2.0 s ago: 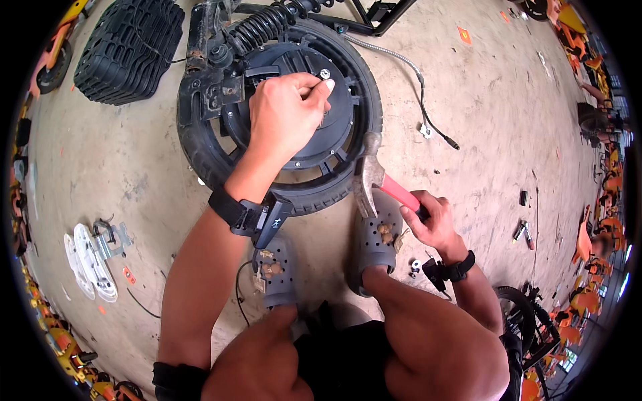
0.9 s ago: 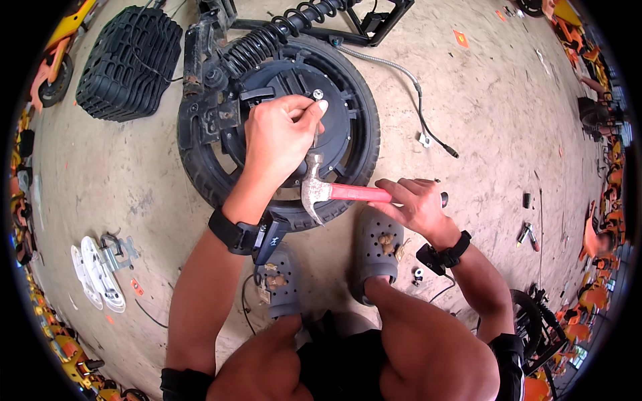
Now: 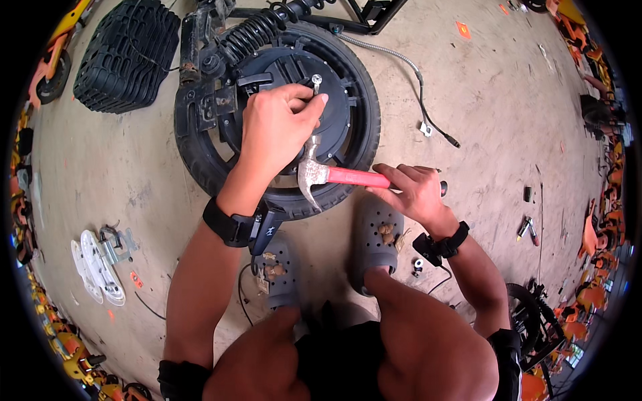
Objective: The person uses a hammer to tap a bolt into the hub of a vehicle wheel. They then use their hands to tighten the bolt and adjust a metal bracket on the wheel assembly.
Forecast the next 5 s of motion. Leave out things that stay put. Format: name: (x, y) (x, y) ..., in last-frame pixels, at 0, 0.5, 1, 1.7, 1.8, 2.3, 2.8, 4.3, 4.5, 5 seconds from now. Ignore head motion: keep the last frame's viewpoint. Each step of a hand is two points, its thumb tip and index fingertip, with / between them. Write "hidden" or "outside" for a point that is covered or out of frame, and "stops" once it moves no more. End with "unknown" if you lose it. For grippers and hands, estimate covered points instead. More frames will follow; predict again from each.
red-handled claw hammer: (353, 177) (354, 180) (354, 177) (353, 197) (354, 193) (358, 192) (363, 170) (357, 180) (357, 173) (354, 199)
right hand: (369, 189)/(379, 169) (370, 193)/(379, 176) (371, 191)/(380, 173) (370, 204)/(378, 184) (369, 203)/(378, 184) (374, 203)/(382, 185) (382, 184)/(390, 165) (377, 192)/(383, 174) (377, 184)/(384, 166) (378, 197)/(383, 178)

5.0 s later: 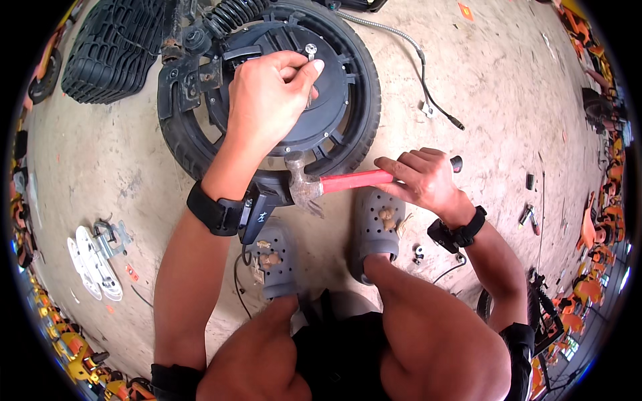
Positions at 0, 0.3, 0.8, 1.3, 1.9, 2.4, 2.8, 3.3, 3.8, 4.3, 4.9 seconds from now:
red-handled claw hammer: (352, 180) (362, 157) (355, 170) (353, 167) (364, 162) (359, 171) (360, 172) (358, 171) (352, 160) (349, 169) (355, 171)
right hand: (378, 179)/(383, 158) (385, 165)/(392, 146) (379, 175)/(385, 155) (375, 175)/(382, 157) (381, 173)/(389, 154) (378, 182)/(386, 162) (379, 182)/(387, 162) (377, 181)/(385, 162) (374, 168)/(381, 149) (371, 174)/(379, 154) (373, 180)/(382, 162)

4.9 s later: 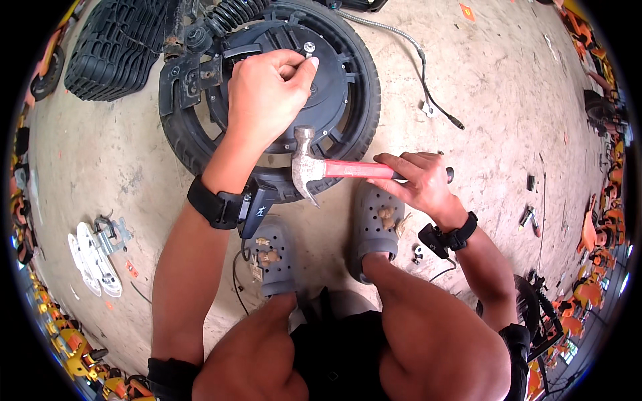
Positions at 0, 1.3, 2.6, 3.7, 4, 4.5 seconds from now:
red-handled claw hammer: (354, 169) (347, 176) (345, 170) (345, 183) (347, 187) (349, 178)
right hand: (372, 179)/(381, 161) (367, 184)/(374, 165) (365, 177)/(374, 159) (365, 190)/(372, 173) (364, 197)/(372, 182) (361, 193)/(368, 179)

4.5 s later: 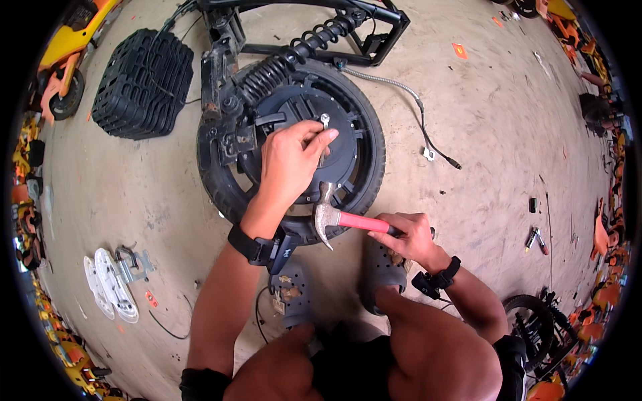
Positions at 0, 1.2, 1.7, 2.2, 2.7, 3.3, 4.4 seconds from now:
red-handled claw hammer: (361, 223) (382, 209) (390, 179) (398, 183) (382, 187) (400, 189) (385, 166)
thin metal chisel: (323, 152) (310, 116) (306, 115) (307, 115) (307, 117) (312, 114) (313, 115)
left hand: (331, 136)/(322, 137) (316, 123)/(312, 125) (311, 122)/(309, 121) (313, 122)/(308, 122) (314, 124)/(309, 125) (317, 121)/(313, 122) (318, 121)/(313, 125)
right hand: (372, 235)/(378, 222) (382, 223)/(387, 218) (398, 192)/(389, 218) (403, 200)/(394, 223) (390, 205)/(392, 224) (401, 208)/(400, 209) (388, 198)/(396, 171)

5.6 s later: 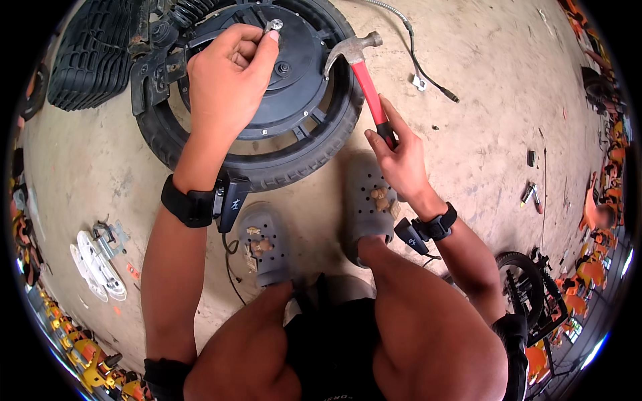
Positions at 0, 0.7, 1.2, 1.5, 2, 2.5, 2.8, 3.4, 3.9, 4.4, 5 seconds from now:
red-handled claw hammer: (369, 92) (365, 129) (360, 132) (359, 134) (333, 171) (325, 152) (338, 149) (329, 152) (334, 153) stops
thin metal chisel: (268, 28) (276, 41) (277, 38) (279, 36) (281, 48) (280, 60) (279, 63) (272, 32) (282, 39) (284, 51) (286, 65)
left hand: (274, 37)/(268, 43) (282, 47)/(273, 48) (283, 43)/(274, 51) (288, 40)/(275, 48) (288, 38)/(278, 47) (285, 30)/(276, 43) (285, 38)/(277, 49) (276, 39)/(271, 39) (291, 47)/(275, 51) (288, 44)/(275, 58) (290, 41)/(271, 53)
right hand: (370, 135)/(382, 98) (373, 164)/(374, 138) (371, 168)/(371, 146) (369, 169)/(370, 148) (352, 186)/(359, 171) (349, 165)/(358, 147) (354, 168)/(362, 152) (346, 173)/(353, 155) (353, 175)/(357, 157) (354, 175)/(359, 156) (358, 172)/(361, 157)

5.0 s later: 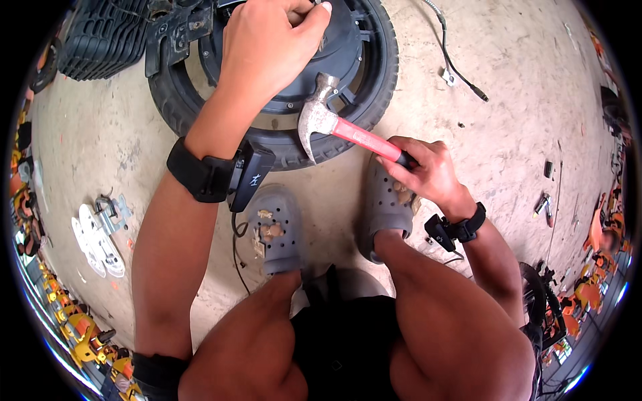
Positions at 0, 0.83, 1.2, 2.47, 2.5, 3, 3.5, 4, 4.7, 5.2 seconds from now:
red-handled claw hammer: (364, 139) (366, 137) (371, 141) (372, 117) (374, 119) (376, 113) (376, 112) (399, 108) (397, 109) (393, 109)
left hand: (330, 10)/(306, 21) (329, 12)/(311, 21) (333, 6)/(314, 16) (329, 5)/(306, 26) (328, 5)/(307, 26) (326, 10)/(305, 27) (326, 24)/(307, 37) (343, 23)/(327, 39) (347, 19)/(332, 36) (347, 17)/(332, 34)
right hand: (384, 160)/(389, 144) (386, 156)/(395, 141) (390, 159)/(399, 142) (392, 129)/(411, 118) (392, 130)/(412, 119) (398, 123)/(417, 112) (402, 122)/(418, 109) (415, 119)/(427, 109) (413, 121)/(423, 111) (407, 122)/(415, 110)

